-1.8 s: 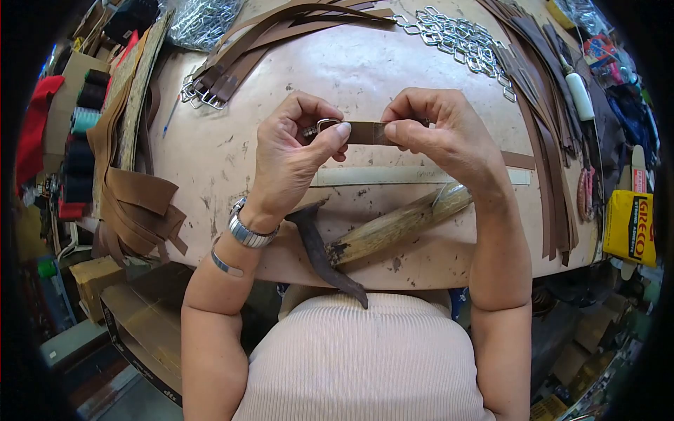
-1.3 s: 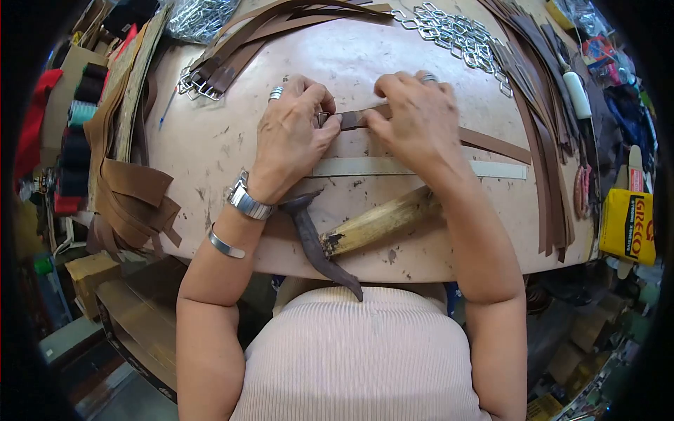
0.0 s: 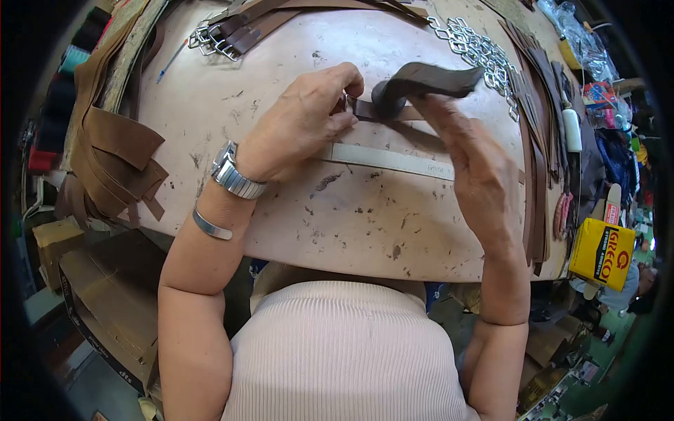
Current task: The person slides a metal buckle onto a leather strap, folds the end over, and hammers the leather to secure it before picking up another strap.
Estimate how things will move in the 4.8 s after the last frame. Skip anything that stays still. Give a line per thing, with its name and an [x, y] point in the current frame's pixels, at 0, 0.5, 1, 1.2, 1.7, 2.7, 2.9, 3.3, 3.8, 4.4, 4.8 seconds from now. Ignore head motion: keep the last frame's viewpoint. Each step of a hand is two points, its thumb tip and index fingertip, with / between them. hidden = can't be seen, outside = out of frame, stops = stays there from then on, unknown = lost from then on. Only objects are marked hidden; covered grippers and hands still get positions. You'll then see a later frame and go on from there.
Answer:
wooden-handled hammer: [430, 105] [428, 104] [399, 243] [393, 238] [401, 235] stops
brown leather strap: [417, 114] [414, 113] [439, 122] [431, 145] [402, 93] outside outside stops
brown leather strap: hidden hidden hidden hidden hidden [543, 180] [564, 188] [592, 202] [535, 186] [539, 189] [531, 193]
left hand: [352, 113]/[356, 93] [352, 113]/[355, 88] [362, 112]/[369, 95] [366, 113]/[373, 97] [323, 55]/[333, 46] [266, 15]/[269, 5] [335, 44]/[342, 34] [480, 118]/[489, 112] [500, 123]/[506, 122] [486, 114]/[493, 115] [387, 64]/[399, 53]
right hand: [447, 138]/[435, 89] [451, 126]/[439, 77] [408, 258]/[389, 245] [414, 249]/[403, 228] [495, 146]/[491, 120] [541, 120]/[541, 120] [583, 137]/[579, 131] [605, 149]/[609, 137] [539, 126]/[540, 123] [534, 116]/[538, 115] [534, 124]/[534, 113]

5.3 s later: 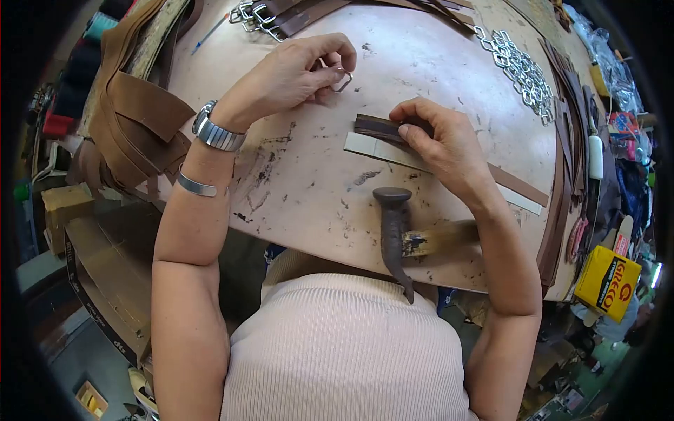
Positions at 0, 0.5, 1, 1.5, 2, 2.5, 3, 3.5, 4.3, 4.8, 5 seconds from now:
brown leather strap: [463, 158] [452, 154] [450, 154] [452, 153] [496, 170] [504, 183] [496, 183] [497, 182] [513, 160] stops
metal buckle: [341, 80] [337, 89] [357, 91] [381, 94] [409, 99] [438, 115] [457, 124] [454, 123] [441, 104] [433, 105] [431, 107]
left hand: [345, 71]/[348, 72] [348, 110]/[346, 90] [348, 116]/[344, 88] [350, 111]/[347, 87] [409, 87]/[414, 84] [445, 98]/[448, 101] [450, 111]/[455, 104] [445, 116]/[450, 104] [451, 114]/[435, 99] [446, 114]/[443, 97] [446, 115]/[442, 101]
right hand: [406, 126]/[398, 117] [399, 128]/[393, 120] [394, 132]/[392, 128] [391, 129]/[392, 129] [459, 123]/[454, 127] [463, 132]/[455, 135] [465, 129]/[456, 133] [465, 127]/[455, 134] [476, 136]/[464, 131] [479, 133]/[466, 128] [477, 129]/[464, 131]

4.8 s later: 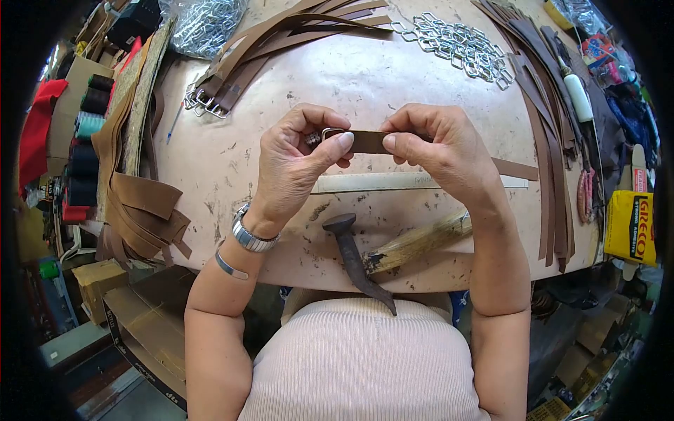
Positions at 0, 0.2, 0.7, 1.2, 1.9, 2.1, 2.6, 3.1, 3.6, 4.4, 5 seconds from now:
wooden-handled hammer: [394, 253] [394, 253] [394, 253] [399, 248] [415, 127] [403, 118] [402, 135] [421, 131] [412, 248] [416, 243] [416, 243]
brown leather strap: [437, 147] [436, 146] [449, 143] [439, 130] [421, 120] [416, 119] [424, 125] [430, 127] [442, 143] [280, 29] [277, 26]
left hand: [346, 138]/[342, 122] [349, 137]/[342, 126] [343, 134]/[340, 126] [340, 147]/[342, 135] [335, 146]/[333, 129] [335, 146]/[331, 123] [335, 148]/[330, 125] [337, 148]/[331, 125] [347, 144]/[350, 128] [203, 71]/[202, 65] [204, 76]/[204, 68]
right hand: [389, 140]/[380, 139] [386, 136]/[381, 142] [370, 128]/[382, 125] [404, 261]/[392, 243] [408, 137]/[403, 114] [404, 133]/[391, 101] [401, 152]/[384, 118] [421, 148]/[405, 109] [410, 247]/[395, 221] [449, 66]/[446, 48] [534, 103]/[539, 94]

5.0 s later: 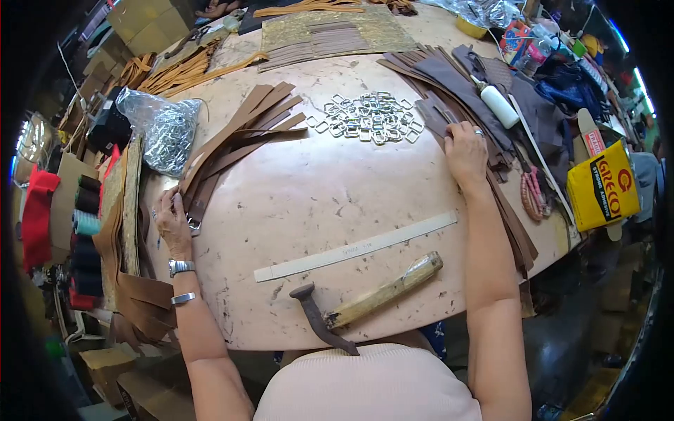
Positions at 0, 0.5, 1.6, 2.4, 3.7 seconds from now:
brown leather strap: [482, 174] [486, 169] [517, 189] [514, 182] [399, 200]
metal buckle: hidden hidden hidden [412, 123] [279, 217]
left hand: [175, 195]/[173, 188] [306, 169]/[316, 156] [417, 87]/[416, 74] [409, 134]/[403, 132] [275, 217]/[274, 212]
right hand: [447, 139]/[450, 128] [445, 141]/[445, 136] [513, 122]/[517, 112] [502, 120]/[496, 107] [327, 209]/[319, 200]

